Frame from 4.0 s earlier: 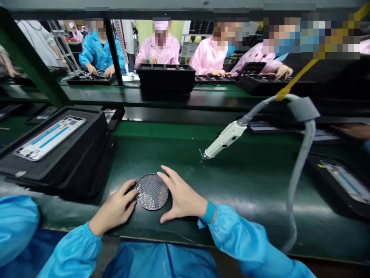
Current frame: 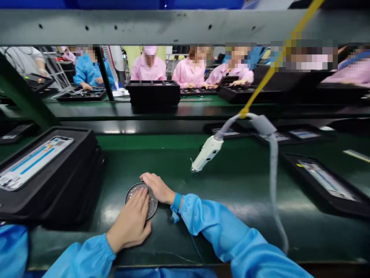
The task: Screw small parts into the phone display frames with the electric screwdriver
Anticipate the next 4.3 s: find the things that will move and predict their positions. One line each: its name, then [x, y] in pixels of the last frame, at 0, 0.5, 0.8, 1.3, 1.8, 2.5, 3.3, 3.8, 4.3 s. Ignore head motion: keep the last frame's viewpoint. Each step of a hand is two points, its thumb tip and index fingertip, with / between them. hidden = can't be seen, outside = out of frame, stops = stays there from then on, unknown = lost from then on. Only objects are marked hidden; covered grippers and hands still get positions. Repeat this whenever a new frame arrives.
round perforated screw dish: [142, 202] [141, 198] [139, 198] [141, 200] [141, 198] [142, 202] [142, 200] [140, 198] [141, 193]
left hand: [149, 213]/[149, 191] [153, 213]/[150, 190] [153, 215]/[150, 194] [155, 216]/[148, 191] [154, 215]/[145, 189] [159, 216]/[155, 194] [151, 216]/[150, 192] [154, 212]/[149, 187] [152, 209]/[143, 187]
right hand: [137, 182]/[136, 178] [137, 176]/[132, 180] [142, 176]/[135, 182] [138, 178]/[132, 185] [140, 177]/[133, 184] [138, 179]/[133, 187] [145, 178]/[140, 182] [139, 178]/[134, 182] [139, 178]/[137, 179]

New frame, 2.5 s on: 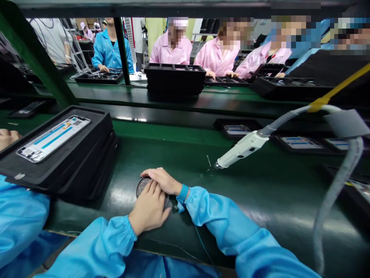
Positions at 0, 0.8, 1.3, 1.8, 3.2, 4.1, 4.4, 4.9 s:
round perforated screw dish: [152, 192] [152, 190] [150, 188] [151, 183] [161, 190] [163, 197] [160, 191] [166, 186]
left hand: [168, 208]/[165, 186] [160, 206]/[161, 184] [163, 203]/[160, 179] [160, 200]/[153, 177] [131, 177]/[138, 165] [145, 167]/[150, 168] [147, 170]/[151, 168] [159, 198]/[154, 191]
right hand: [151, 169]/[144, 176] [157, 169]/[151, 172] [152, 168]/[146, 171] [151, 168]/[149, 169] [154, 204]/[153, 169] [165, 218]/[155, 173] [170, 216]/[158, 173] [169, 210]/[160, 170]

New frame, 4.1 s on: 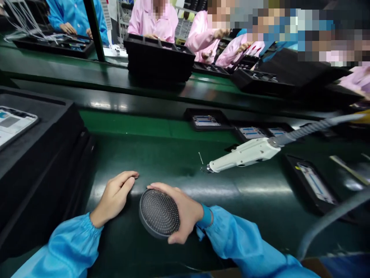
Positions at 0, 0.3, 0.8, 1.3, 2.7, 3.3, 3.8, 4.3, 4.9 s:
white electric screwdriver: [246, 154] [246, 154] [246, 154] [244, 154] [335, 119] [357, 124] [317, 122] [275, 124] [284, 124]
round perforated screw dish: [159, 212] [154, 205] [159, 195] [159, 194] [183, 163] [183, 163] [183, 163] [186, 159] [186, 157]
black foam tray: [208, 120] [208, 120] [208, 120] [208, 120] [192, 116] [182, 179] [187, 216] [191, 201] [191, 201]
phone display frame with blue strips: [206, 120] [206, 120] [206, 120] [206, 120] [195, 114] [179, 182] [190, 218] [187, 200] [187, 200]
left hand: [133, 176]/[139, 174] [136, 180]/[139, 175] [152, 210]/[146, 202] [151, 213]/[149, 198] [176, 120]/[170, 119] [147, 178]/[137, 176] [174, 197]/[165, 179] [189, 177]/[186, 146] [175, 160]/[173, 162]
right hand: [163, 241]/[145, 182] [170, 237]/[150, 181] [167, 227]/[152, 178] [205, 167]/[225, 155] [277, 126]/[289, 120] [288, 126]/[297, 118] [263, 127]/[268, 119] [236, 131]/[238, 122] [241, 134]/[244, 135]

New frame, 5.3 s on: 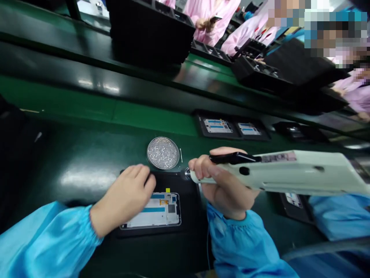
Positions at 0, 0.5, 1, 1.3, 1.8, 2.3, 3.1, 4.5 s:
white electric screwdriver: [272, 172] [218, 195] [190, 185] [189, 184] [186, 184] [188, 183] [210, 188] [197, 135]
left hand: [148, 183]/[151, 182] [152, 221]/[151, 194] [154, 218]/[150, 194] [154, 218]/[150, 195] [155, 219]/[151, 196] [155, 220]/[151, 196] [155, 220]/[152, 196] [155, 202]/[157, 206]
right hand: [211, 165]/[218, 154] [174, 187]/[176, 174] [166, 183]/[165, 171] [165, 182]/[165, 171] [164, 182]/[164, 174] [173, 183]/[167, 170] [212, 196]/[184, 180] [170, 137]/[175, 132]

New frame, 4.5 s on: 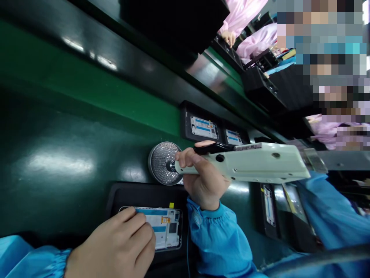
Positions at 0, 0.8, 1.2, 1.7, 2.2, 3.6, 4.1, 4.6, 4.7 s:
white electric screwdriver: [243, 163] [242, 164] [275, 271] [237, 262] [234, 260] outside outside outside outside
phone display frame with blue strips: [150, 228] [150, 228] [150, 228] [150, 228] [150, 228] [150, 228] [150, 224] [160, 244] [164, 249]
left hand: [156, 242]/[154, 239] [155, 246]/[153, 242] [153, 261]/[156, 244] [152, 252]/[156, 239] [151, 249]/[155, 239] [139, 226]/[143, 221] [146, 233]/[155, 209] [157, 268]/[159, 250] outside/[165, 259]
right hand: [193, 153]/[201, 146] [194, 154]/[200, 148] [219, 236]/[229, 216] [195, 235]/[199, 215] [192, 236]/[195, 218] [299, 225]/[322, 213] [342, 234]/outside [363, 243]/outside [359, 242]/outside

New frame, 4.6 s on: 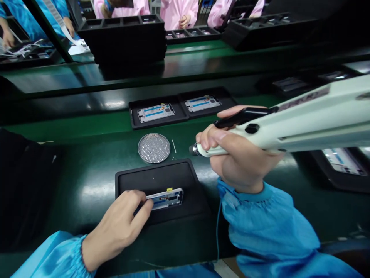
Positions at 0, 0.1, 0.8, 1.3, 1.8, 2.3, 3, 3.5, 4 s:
white electric screwdriver: [283, 124] [282, 125] [290, 129] [302, 128] [312, 124] [319, 119] [310, 115] [241, 66] [297, 69]
phone display frame with blue strips: [155, 200] [156, 201] [158, 207] [159, 209] [158, 209] [159, 193] stops
left hand: [145, 206]/[148, 199] [144, 209]/[151, 201] [147, 216]/[161, 204] [150, 221]/[165, 208] [149, 216]/[168, 203] [150, 178]/[155, 182] [155, 179]/[154, 181] unknown
right hand: [216, 132]/[224, 118] [216, 133]/[224, 119] [218, 136]/[231, 121] [223, 136]/[233, 118] [221, 134]/[235, 121] [218, 133]/[232, 115] [223, 123]/[219, 112] [218, 82]/[224, 93] [248, 90]/[255, 93]

